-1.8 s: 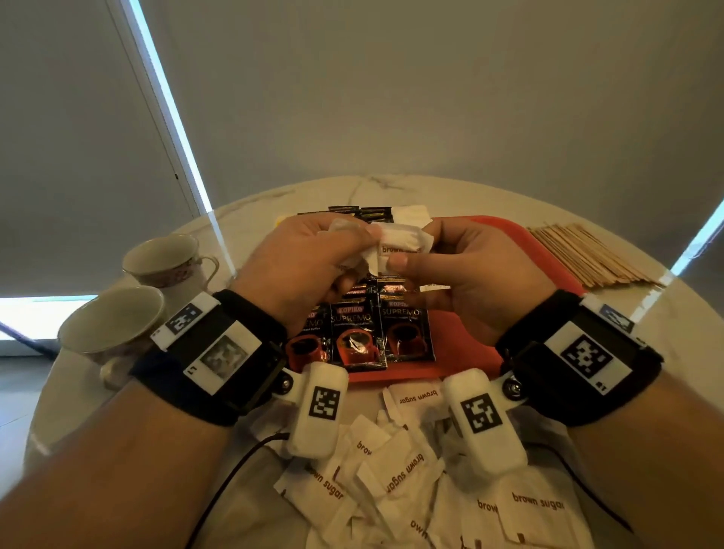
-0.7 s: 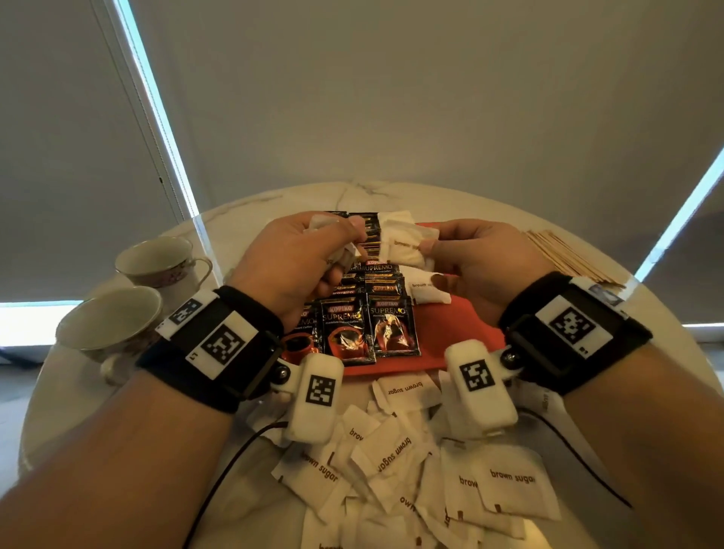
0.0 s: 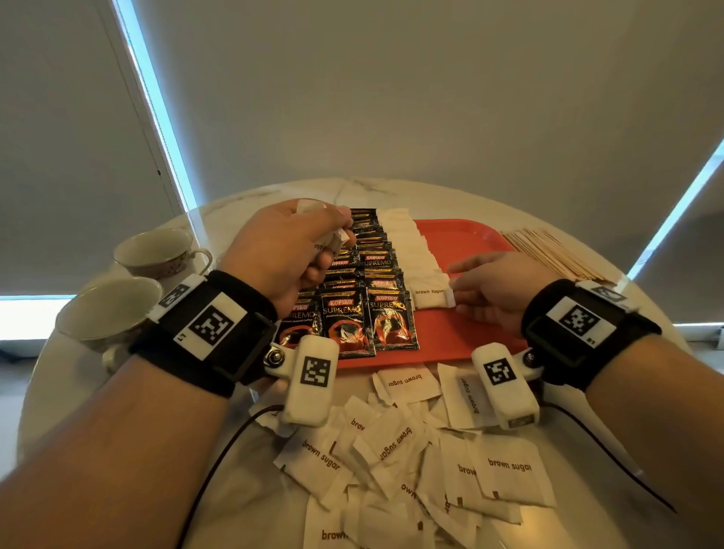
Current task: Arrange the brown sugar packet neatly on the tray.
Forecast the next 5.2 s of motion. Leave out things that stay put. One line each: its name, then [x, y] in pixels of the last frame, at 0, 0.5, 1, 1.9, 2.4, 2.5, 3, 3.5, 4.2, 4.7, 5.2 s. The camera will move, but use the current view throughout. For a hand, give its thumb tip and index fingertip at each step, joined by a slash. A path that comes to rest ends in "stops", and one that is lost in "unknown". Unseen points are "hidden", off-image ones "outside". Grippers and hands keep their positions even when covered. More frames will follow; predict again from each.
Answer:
brown sugar packet: hidden hidden hidden [374, 235] [381, 238] [382, 232] [438, 281] [435, 300] [424, 305] stops
brown sugar packet: hidden hidden hidden hidden hidden hidden hidden hidden [361, 227] [368, 230] [375, 237]
small bunch of sugar packets: [326, 226] [327, 235] [328, 243] [325, 234] [327, 225] [323, 222] [321, 231] [321, 236] [346, 252] [344, 272] hidden
left hand: [341, 210]/[345, 222] [340, 214]/[344, 226] [338, 220]/[340, 226] [346, 225]/[353, 222] [368, 247]/[353, 227] [365, 239]/[349, 228] [343, 213]/[347, 228] [342, 223]/[344, 231] [360, 230]/[362, 225] [371, 250]/[362, 231] [352, 214]/[360, 218]
right hand: [455, 288]/[448, 276] [438, 271]/[435, 279] [448, 228]/[449, 240] [377, 246]/[383, 245] [401, 228]/[396, 231] [397, 236]/[392, 231] [458, 290]/[455, 282] [453, 304]/[451, 296] [364, 230]/[372, 240] [371, 240]/[367, 235] [391, 236]/[385, 243]

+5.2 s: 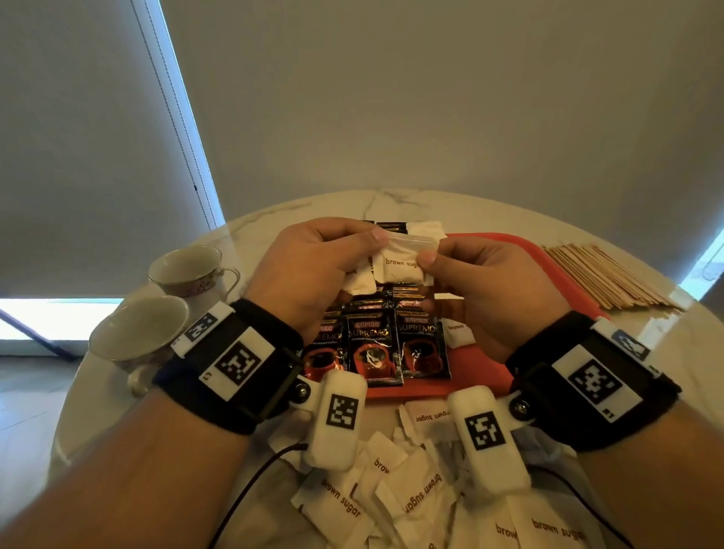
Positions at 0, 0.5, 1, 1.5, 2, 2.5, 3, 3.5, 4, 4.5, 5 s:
brown sugar packet: [403, 259] [477, 322] [473, 339] [464, 342] [464, 342] [464, 342] [464, 342] hidden hidden hidden hidden
brown sugar packet: [361, 278] [362, 269] [362, 261] [374, 270] [409, 265] [415, 261] [471, 306] [475, 346] stops
handful of sugar packets: hidden hidden hidden hidden hidden hidden hidden hidden [405, 521] [366, 527] [368, 416]
left hand: [379, 234]/[388, 239] [354, 273]/[362, 242] [364, 270]/[365, 232] [378, 254]/[377, 243] [395, 281]/[388, 265] [394, 276]/[411, 228] [404, 269]/[404, 235] [381, 251]/[380, 232] [398, 285]/[402, 278] outside/[393, 456] [331, 481]/[350, 442]
right hand: [421, 257]/[415, 264] [496, 322]/[493, 323] [487, 331]/[495, 324] [448, 299]/[450, 315] [419, 271]/[424, 266] [432, 276]/[427, 263] [487, 295]/[480, 297] [489, 335]/[487, 332] [453, 412]/[445, 388] outside/[358, 486] [383, 415]/[382, 392]

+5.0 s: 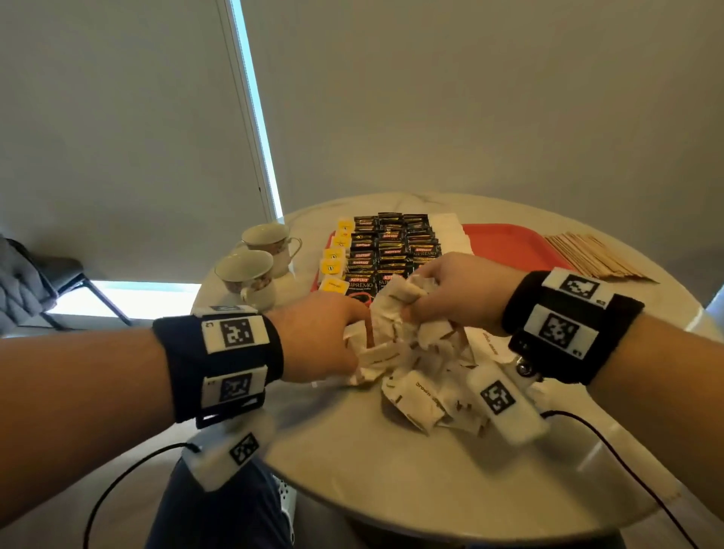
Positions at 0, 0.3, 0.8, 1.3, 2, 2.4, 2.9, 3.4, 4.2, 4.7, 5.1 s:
handful of sugar packets: [390, 323] [394, 253] [418, 235] [404, 233] [382, 235] [393, 241] [392, 242] [388, 236] [384, 237] stops
brown sugar packet: hidden hidden hidden [444, 205] [423, 220] [427, 234] [424, 215] [423, 210] [466, 287] stops
left hand: [365, 356]/[378, 338] [364, 267]/[372, 267] [431, 213]/[434, 219] [424, 216]/[421, 223] [399, 231]/[389, 219] [427, 235]/[421, 234] [419, 235]/[416, 228] [411, 223]/[406, 220] [410, 218]/[404, 216] stops
right hand: [400, 314]/[400, 303] [408, 251]/[396, 239] [415, 239]/[408, 228] [430, 235]/[436, 209] [439, 210]/[428, 215] [424, 214]/[433, 230] [435, 217]/[429, 222] [431, 223]/[433, 224] [492, 301]/[487, 296] [492, 236]/[490, 251] [491, 213]/[494, 237]

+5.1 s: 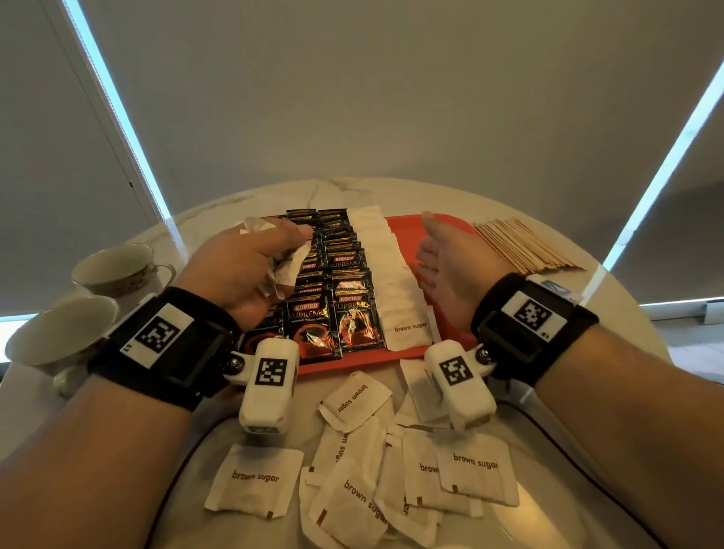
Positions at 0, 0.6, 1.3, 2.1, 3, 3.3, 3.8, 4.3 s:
brown sugar packet: hidden hidden hidden [314, 250] [313, 238] [316, 227] [366, 187] [408, 226]
left hand: [311, 230]/[303, 230] [306, 224]/[297, 225] [289, 219]/[291, 229] [296, 240]/[304, 226] [320, 230]/[312, 226] [308, 236]/[294, 226] [304, 217]/[299, 225] [292, 215]/[285, 222]
right hand: [419, 212]/[424, 236] [419, 187]/[417, 224] [442, 212]/[432, 235] [313, 248]/[323, 241] [324, 222]/[320, 228] [336, 224]/[340, 216] [378, 199]/[382, 189] [422, 227]/[425, 225]

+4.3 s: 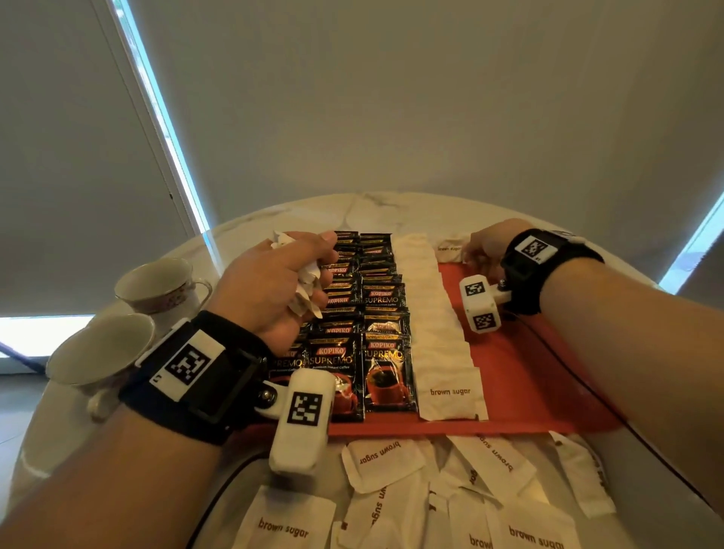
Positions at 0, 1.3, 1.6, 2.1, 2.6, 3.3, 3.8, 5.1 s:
handful of sugar packets: [302, 281] [306, 285] [316, 285] [324, 293] [325, 298] [313, 277] [306, 288] [301, 286]
brown sugar packet: hidden hidden hidden [362, 256] [367, 261] [368, 275] [351, 243] [452, 254]
left hand: [332, 237]/[324, 243] [325, 230]/[330, 251] [321, 229]/[337, 255] [357, 238]/[359, 252] [366, 283]/[365, 268] [366, 251]/[362, 260] [332, 238]/[330, 242] [327, 235]/[326, 246]
right hand: [465, 249]/[469, 247] [461, 252]/[447, 255] [439, 226]/[428, 232] [367, 252]/[372, 251] [380, 235]/[376, 245] [375, 272]/[373, 261] [387, 238]/[386, 232] [467, 254]/[465, 257]

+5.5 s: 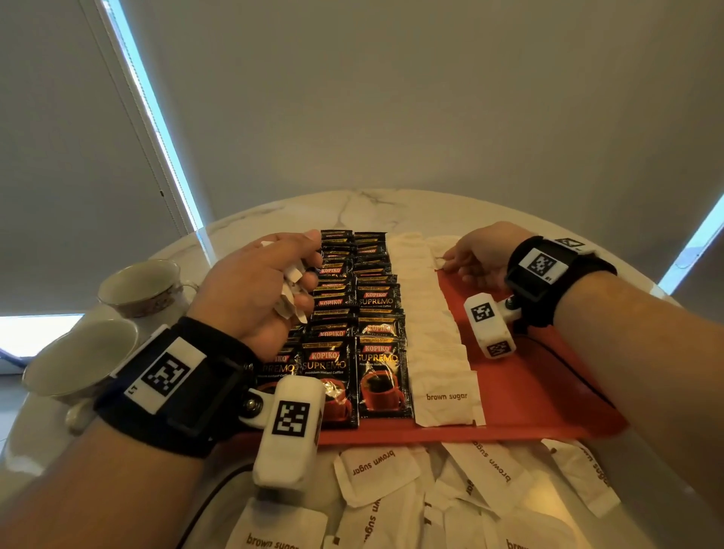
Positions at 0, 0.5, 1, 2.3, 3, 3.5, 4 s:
handful of sugar packets: [290, 288] [291, 287] [317, 293] [307, 287] [290, 296] [292, 296] [298, 291]
brown sugar packet: hidden hidden hidden [358, 261] [458, 219] [451, 257] [446, 258]
left hand: [318, 234]/[314, 245] [314, 246]/[315, 250] [320, 231]/[350, 256] [352, 283]/[348, 258] [312, 235]/[325, 250] [315, 237]/[324, 252] [317, 247]/[327, 256]
right hand: [463, 263]/[448, 264] [465, 259]/[443, 257] [328, 297]/[327, 271] [374, 239]/[371, 254] [473, 229]/[475, 224] [466, 258]/[465, 261] [453, 262]/[446, 265]

